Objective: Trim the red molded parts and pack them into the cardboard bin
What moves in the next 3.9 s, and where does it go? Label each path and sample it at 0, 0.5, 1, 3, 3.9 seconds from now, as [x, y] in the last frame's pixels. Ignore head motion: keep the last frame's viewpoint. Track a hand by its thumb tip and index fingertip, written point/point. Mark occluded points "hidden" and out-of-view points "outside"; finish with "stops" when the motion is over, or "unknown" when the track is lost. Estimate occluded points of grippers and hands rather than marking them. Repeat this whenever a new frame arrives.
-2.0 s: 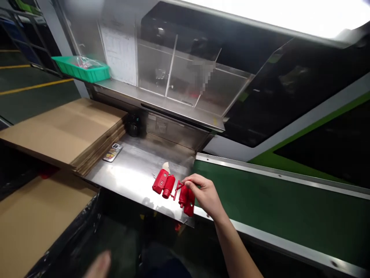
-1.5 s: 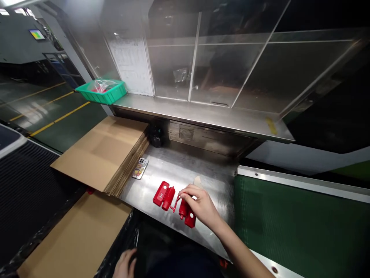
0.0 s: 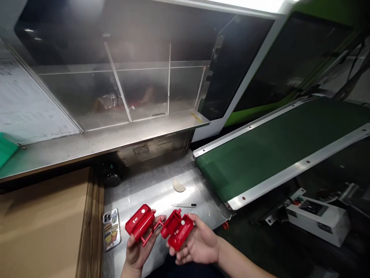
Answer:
red molded plastic part: [140, 222] [135, 249] [127, 251] hidden [187, 224]
red molded plastic part: [177, 229] [174, 244] [167, 236] [170, 219] [170, 219]
red plastic runner sprue: [152, 232] [149, 253] [139, 237] hidden hidden
left hand: [132, 234]/[150, 213] [123, 260]/[138, 238] [126, 247]/[138, 242] unknown
right hand: [188, 214]/[167, 249] [181, 243]/[173, 262] [173, 257]/[167, 226] outside/[350, 211] [191, 222]/[185, 226]

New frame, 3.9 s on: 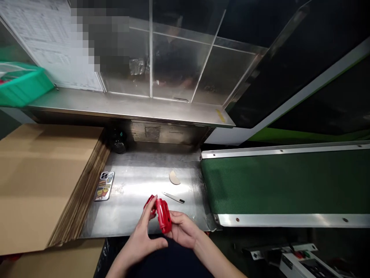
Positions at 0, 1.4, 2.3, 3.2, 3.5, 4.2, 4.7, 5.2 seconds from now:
red molded plastic part: [164, 215] [153, 212] [139, 214] [150, 217] [149, 212] [138, 210] [133, 208] [146, 213]
slim trimming knife: [174, 198] [178, 198] [164, 201] [170, 212] [170, 211] [168, 210] [169, 206] [168, 210]
left hand: [163, 236]/[157, 201] [156, 226]/[150, 194] [128, 217]/[143, 192] [157, 235]/[157, 193] [155, 225]/[155, 189] [127, 209]/[144, 189] [132, 217]/[135, 186] [150, 231]/[153, 189]
right hand: [168, 216]/[161, 216] [172, 188]/[169, 197] [163, 198]/[166, 211] [161, 194]/[161, 207] [162, 194]/[160, 207] [159, 193]/[156, 208] [162, 189]/[159, 203] [159, 191]/[156, 204]

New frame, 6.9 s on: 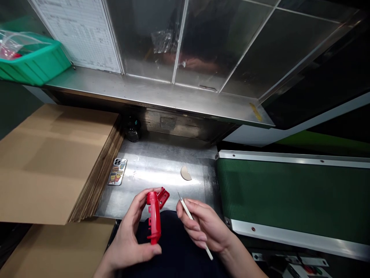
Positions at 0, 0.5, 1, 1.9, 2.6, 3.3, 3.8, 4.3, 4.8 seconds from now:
red molded plastic part: [154, 219] [167, 256] [163, 254] [155, 246] [153, 233] [170, 259] [173, 268] [175, 270] [178, 274]
slim trimming knife: [194, 225] [196, 228] [192, 228] [186, 231] [185, 229] [180, 221] [178, 238] [179, 241] [183, 245]
left hand: [158, 255]/[150, 192] outside/[164, 211] [163, 248]/[163, 203] outside/[158, 201] outside/[152, 192] outside/[168, 217] outside/[171, 224] outside/[174, 226] outside/[179, 230]
right hand: [183, 200]/[178, 215] [192, 204]/[186, 229] [187, 202]/[181, 224] [180, 200]/[174, 223] [178, 199]/[170, 219] [183, 225]/[191, 235] [183, 245]/[192, 247] [186, 245]/[194, 249] [187, 252]/[196, 254]

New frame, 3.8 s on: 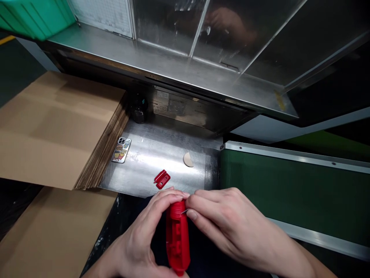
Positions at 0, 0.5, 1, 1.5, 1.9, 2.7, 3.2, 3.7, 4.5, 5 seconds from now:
red molded plastic part: [177, 236] [179, 238] [182, 242] [182, 244] [181, 244] [178, 239] [175, 233] [171, 198] [164, 203] [167, 199]
slim trimming knife: [184, 212] [185, 214] [187, 219] [187, 220] [187, 220] [184, 216] [198, 197] [210, 194] [197, 185] [194, 182]
left hand: outside/[179, 198] outside/[182, 200] outside/[186, 205] outside/[188, 204] outside/[185, 203] outside/[182, 198] [182, 273]/[181, 196] [174, 208]/[176, 180] [156, 212]/[157, 187] [165, 218]/[153, 181]
right hand: [190, 218]/[198, 221] [192, 218]/[199, 223] [192, 224]/[199, 228] [192, 227]/[199, 231] [192, 226]/[199, 232] [189, 220]/[198, 225] [197, 195]/[198, 209] [200, 193]/[198, 195] [183, 173]/[186, 170] [185, 161]/[184, 164]

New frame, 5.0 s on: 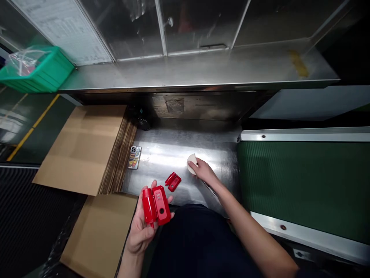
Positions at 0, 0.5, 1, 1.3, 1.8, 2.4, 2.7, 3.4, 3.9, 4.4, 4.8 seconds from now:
red molded plastic part: [156, 206] [142, 200] [137, 204] [139, 202] [140, 200] [141, 199] [139, 199] [141, 181] [132, 165] [139, 171] [149, 178]
beige half-round pad: [192, 164] [177, 185] [179, 188] [175, 198] [164, 198] [164, 193] [163, 197] [161, 182] [169, 166] [181, 156] [181, 155]
left hand: [150, 226]/[144, 189] [128, 217]/[138, 183] [123, 223]/[134, 186] [143, 218]/[128, 189] [154, 209]/[128, 190] [154, 207]/[129, 189] [153, 205]/[128, 188] [152, 191]/[131, 177] [133, 173]/[130, 163] [133, 173]/[142, 168] [151, 181]/[150, 183]
right hand: [189, 162]/[191, 166] [172, 189]/[173, 188] [174, 192]/[173, 187] [172, 206]/[174, 205] [163, 204]/[164, 202] [162, 201]/[162, 198] [162, 200]/[161, 198] [160, 188]/[161, 188] [167, 166]/[169, 169] [188, 160]/[191, 159] [174, 193]/[180, 174]

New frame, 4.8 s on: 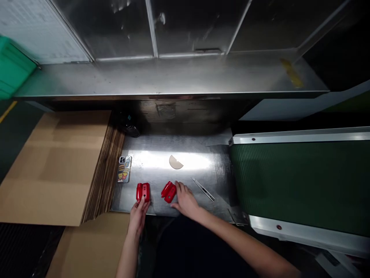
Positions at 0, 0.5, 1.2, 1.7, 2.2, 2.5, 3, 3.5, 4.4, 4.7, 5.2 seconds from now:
red molded plastic part: [169, 192] [173, 191] [174, 217] [184, 250] outside outside outside outside outside outside outside
slim trimming knife: [204, 190] [204, 190] [197, 182] [199, 203] [187, 259] [187, 266] [189, 267] [191, 273] [192, 273] [198, 245] [207, 253]
left hand: [146, 195]/[145, 196] [167, 208]/[162, 199] [177, 224]/[166, 197] [192, 277]/[175, 221] outside/[177, 255] outside/[177, 261] outside/[179, 261] outside/[185, 268] outside/[191, 265] outside/[192, 261] outside/[193, 258]
right hand: [172, 204]/[176, 182] [173, 201]/[178, 183] [200, 188]/[201, 184] [202, 209]/[194, 210] [198, 270]/[204, 270] outside/[203, 276] outside/[199, 273] outside outside [200, 261]/[212, 266] [200, 271]/[208, 265]

